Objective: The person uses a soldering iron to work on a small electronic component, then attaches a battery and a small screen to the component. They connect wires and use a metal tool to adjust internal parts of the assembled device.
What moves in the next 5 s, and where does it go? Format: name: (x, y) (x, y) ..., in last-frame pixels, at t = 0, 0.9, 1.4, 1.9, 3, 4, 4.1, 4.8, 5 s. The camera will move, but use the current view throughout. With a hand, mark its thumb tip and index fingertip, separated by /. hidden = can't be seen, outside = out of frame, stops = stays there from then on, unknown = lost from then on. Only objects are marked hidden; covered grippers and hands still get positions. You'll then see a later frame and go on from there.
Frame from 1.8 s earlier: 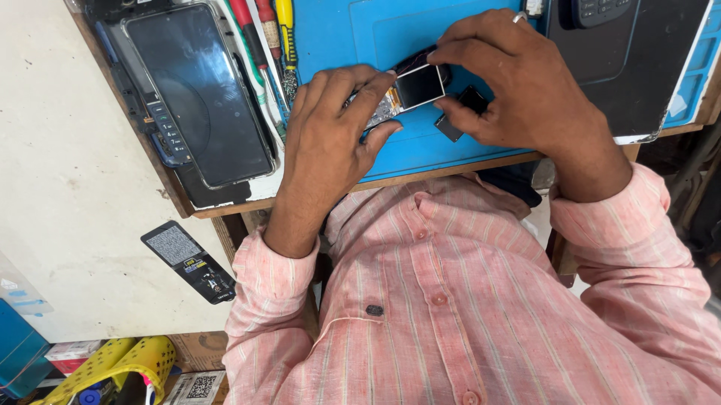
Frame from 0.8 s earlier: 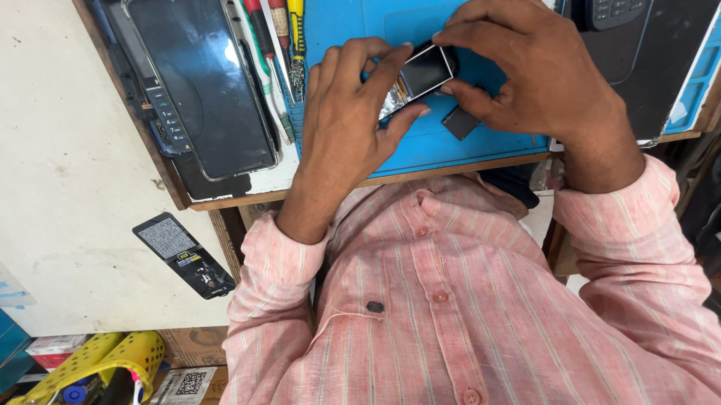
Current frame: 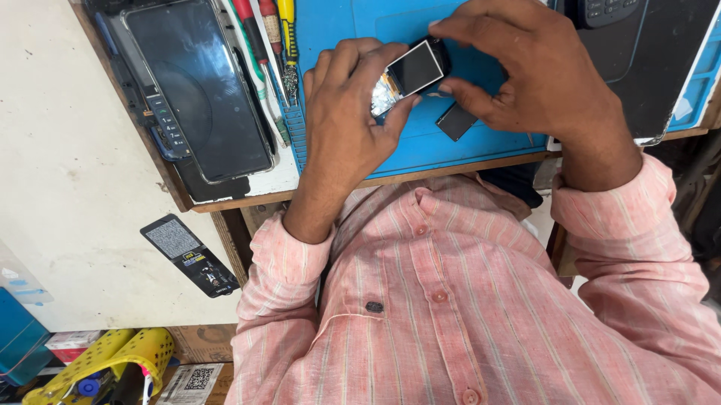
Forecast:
opened keypad phone with small attached screen: (400, 81) (409, 73) (407, 79) (406, 80) (396, 78) (399, 109) (394, 108) (404, 127) (405, 124)
left hand: (413, 103)/(399, 47) (420, 99)/(396, 50) (412, 105)/(400, 61) (408, 105)/(401, 65) (417, 104)/(393, 45) (374, 141)/(313, 66) (368, 128)/(343, 70) (395, 127)/(390, 83) (393, 131)/(390, 83)
right hand: (453, 88)/(448, 35) (454, 89)/(457, 44) (451, 92)/(457, 52) (452, 93)/(452, 61) (436, 93)/(436, 39) (419, 140)/(437, 86) (407, 149)/(433, 98) (422, 137)/(426, 85) (410, 141)/(413, 81)

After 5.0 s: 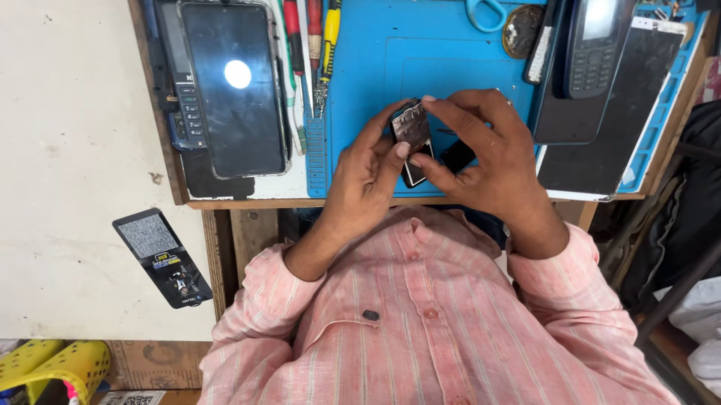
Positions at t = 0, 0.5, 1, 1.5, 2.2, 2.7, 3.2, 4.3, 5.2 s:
opened keypad phone with small attached screen: (413, 139) (412, 128) (410, 128) (408, 130) (409, 136) (406, 141) (411, 144) (451, 110) (461, 103)
left hand: (402, 144)/(403, 104) (392, 140)/(397, 94) (389, 138)/(393, 94) (379, 135)/(391, 94) (393, 136)/(388, 97) (390, 134)/(388, 100) (407, 138)/(406, 108) (422, 149)/(418, 110) (441, 131)/(445, 102)
right hand: (414, 155)/(431, 102) (403, 145)/(427, 102) (397, 146)/(421, 102) (401, 145)/(419, 107) (395, 154)/(409, 110) (420, 132)/(421, 106) (421, 132)/(423, 121) (472, 112)/(498, 48) (479, 103)/(504, 76)

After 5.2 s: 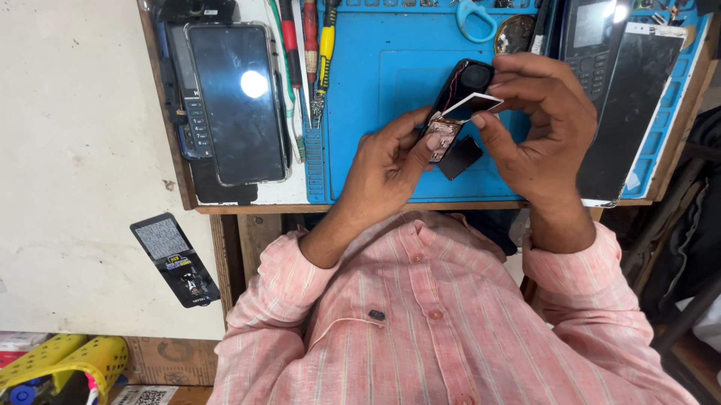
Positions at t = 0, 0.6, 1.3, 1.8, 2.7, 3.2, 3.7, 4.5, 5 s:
opened keypad phone with small attached screen: (456, 110) (455, 106) (461, 110) (453, 111) (446, 121) (448, 132) (442, 152) (446, 157) (446, 162)
left hand: (437, 138)/(442, 110) (443, 149)/(438, 102) (441, 154)/(440, 103) (434, 150)/(434, 109) (427, 149)/(429, 118) (430, 150)/(429, 125) (436, 164)/(440, 139) (440, 169)/(442, 140) (444, 169)/(444, 143)
right hand: (472, 111)/(496, 85) (464, 120)/(509, 56) (440, 137)/(448, 96) (435, 137)/(442, 102) (464, 147)/(476, 133) (475, 161)/(465, 142) (468, 162)/(462, 150) (447, 157)/(448, 137) (450, 153)/(451, 140)

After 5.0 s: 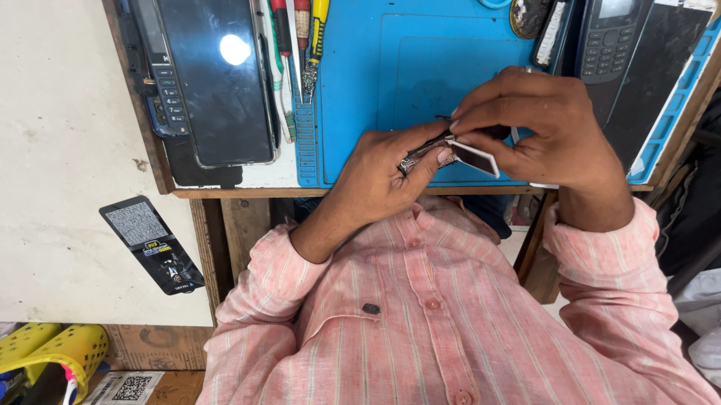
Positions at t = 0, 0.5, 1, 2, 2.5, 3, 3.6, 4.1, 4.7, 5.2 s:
opened keypad phone with small attached screen: (453, 146) (453, 143) (450, 144) (453, 135) (453, 134) (456, 134) (454, 132) (458, 138) stops
left hand: (450, 154)/(451, 124) (452, 153)/(453, 126) (452, 150)/(454, 125) (447, 142)/(448, 120) (444, 134)/(444, 129) (446, 135)/(445, 131) (442, 132)/(442, 133) (441, 136)/(442, 137) (445, 128)/(443, 130) (446, 126)/(444, 128)
right hand: (457, 136)/(459, 121) (456, 129)/(463, 115) (460, 135)/(466, 127) (477, 121)/(471, 122) (466, 117)/(475, 116) (478, 119)/(490, 98) (470, 115)/(475, 99) (460, 117)/(470, 102) (457, 117)/(467, 99) (456, 120)/(463, 96)

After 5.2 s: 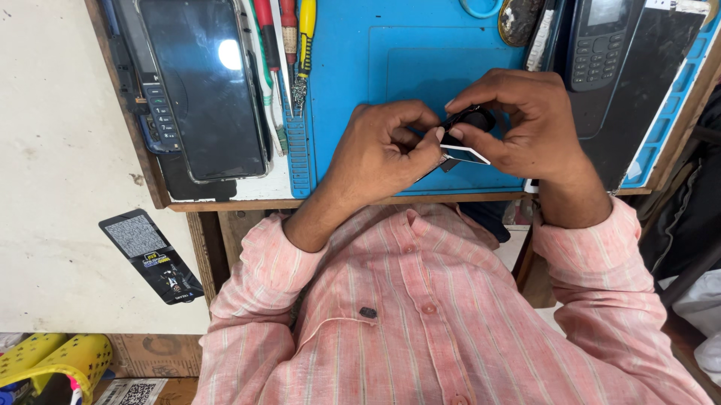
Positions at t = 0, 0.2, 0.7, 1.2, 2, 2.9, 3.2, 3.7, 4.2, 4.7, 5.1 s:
opened keypad phone with small attached screen: (453, 142) (452, 142) (452, 141) (449, 141) (454, 138) (453, 124) (453, 122) (454, 122) (466, 109) (462, 93) (463, 97)
left hand: (438, 135)/(436, 136) (439, 136)/(436, 140) (441, 137)/(438, 139) (442, 128)/(439, 135) (441, 131)/(439, 136) (439, 112)/(440, 119) (443, 109)/(446, 117) (441, 105)/(446, 116) (446, 135)/(453, 92) (443, 120)/(443, 79) (441, 126)/(446, 79)
right hand: (449, 128)/(455, 104) (450, 126)/(455, 106) (453, 121)/(453, 109) (455, 118)/(454, 107) (455, 117)/(454, 106) (504, 101)/(493, 74) (494, 99)/(495, 76) (505, 89)/(496, 72) (501, 78)/(508, 67) (492, 99)/(513, 65) (494, 122)/(487, 119)

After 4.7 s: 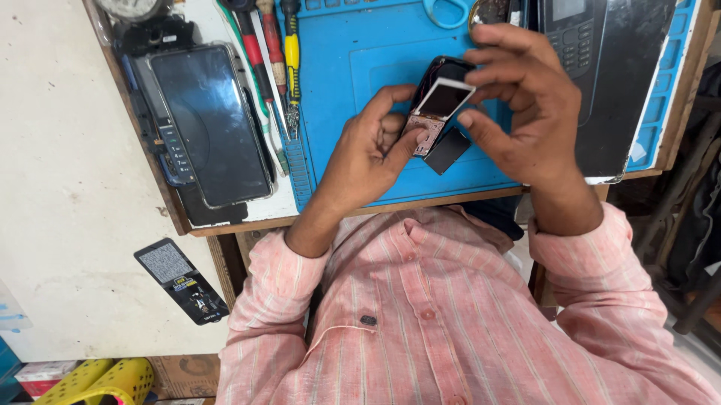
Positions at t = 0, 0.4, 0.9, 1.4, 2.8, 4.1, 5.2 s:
opened keypad phone with small attached screen: (434, 108) (435, 111) (438, 120) (440, 116) (437, 126) (424, 117) (419, 114)
metal tweezers: (492, 144) (492, 144) (492, 144) (492, 144) (492, 144) (487, 115) (557, 105)
left hand: (422, 133)/(418, 96) (420, 140)/(418, 97) (425, 142)/(423, 106) (429, 141)/(420, 107) (423, 145)/(420, 112) (414, 155)/(408, 122) (408, 149)/(407, 122)
right hand: (459, 111)/(472, 78) (469, 131)/(458, 129) (455, 122)/(488, 94) (463, 105)/(493, 78) (456, 125)/(465, 85) (493, 156)/(496, 132) (493, 112)/(517, 98)

